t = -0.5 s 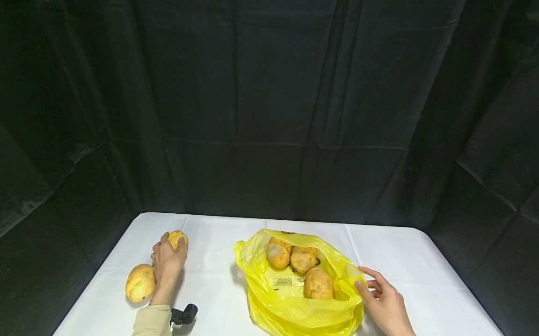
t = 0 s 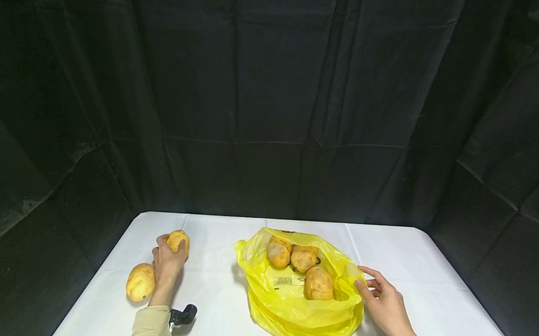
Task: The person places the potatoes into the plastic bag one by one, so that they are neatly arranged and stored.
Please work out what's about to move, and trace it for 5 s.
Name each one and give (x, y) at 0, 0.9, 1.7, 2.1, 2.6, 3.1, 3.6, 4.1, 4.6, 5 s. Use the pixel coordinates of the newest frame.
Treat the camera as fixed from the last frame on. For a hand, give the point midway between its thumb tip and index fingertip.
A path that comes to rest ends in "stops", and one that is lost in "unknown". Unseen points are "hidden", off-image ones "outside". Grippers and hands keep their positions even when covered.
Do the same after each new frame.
round yellow potato: (177, 245) (200, 243) (234, 248) (246, 255) (264, 266) (279, 273) (286, 277) (291, 280) stops
left hand: (188, 236) (211, 234) (247, 237) (259, 243) (276, 252) (290, 259) (297, 263) stops

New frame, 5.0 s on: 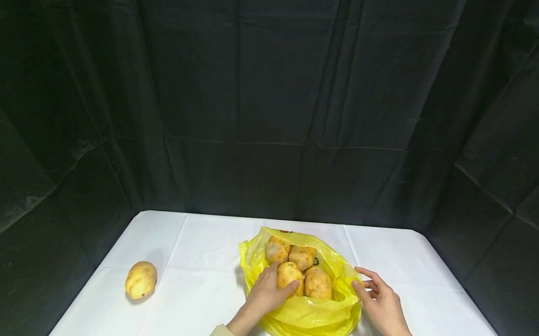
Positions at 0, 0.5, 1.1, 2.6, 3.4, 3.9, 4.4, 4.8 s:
left hand: (297, 266) (294, 263) (285, 267) (220, 252) (160, 257) (155, 263) stops

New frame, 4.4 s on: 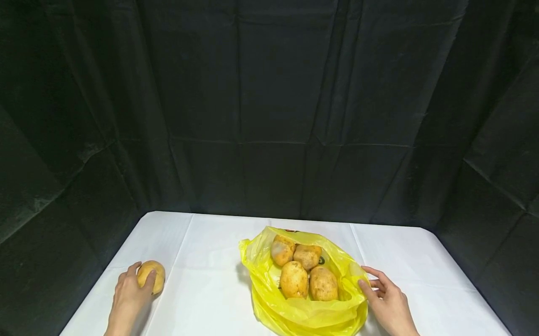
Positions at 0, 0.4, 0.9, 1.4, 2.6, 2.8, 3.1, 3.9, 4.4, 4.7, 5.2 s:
oval yellow potato: (151, 278) (154, 277) (156, 276) (158, 278) (173, 274) (177, 273) (184, 273) (202, 273) (207, 272) (211, 272) (216, 271)
left hand: (162, 263) (166, 263) (169, 264) (171, 265) (185, 261) (188, 261) (195, 260) (213, 260) (218, 260) (223, 259) (227, 258)

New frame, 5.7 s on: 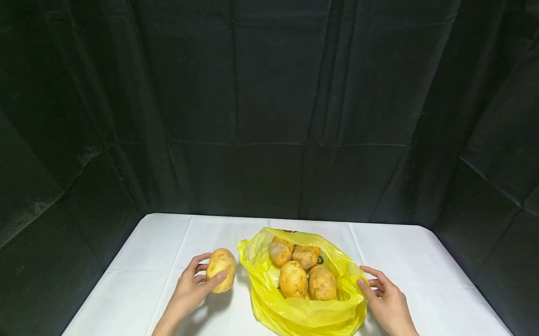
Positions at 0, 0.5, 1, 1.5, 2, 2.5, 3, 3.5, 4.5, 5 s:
oval yellow potato: (221, 271) (227, 269) (233, 268) (241, 267) (250, 266) (256, 265) (261, 266) (264, 267) (266, 272) (266, 273)
left hand: (232, 258) (238, 257) (244, 257) (250, 255) (259, 254) (265, 254) (270, 253) (274, 255) (277, 261) (276, 261)

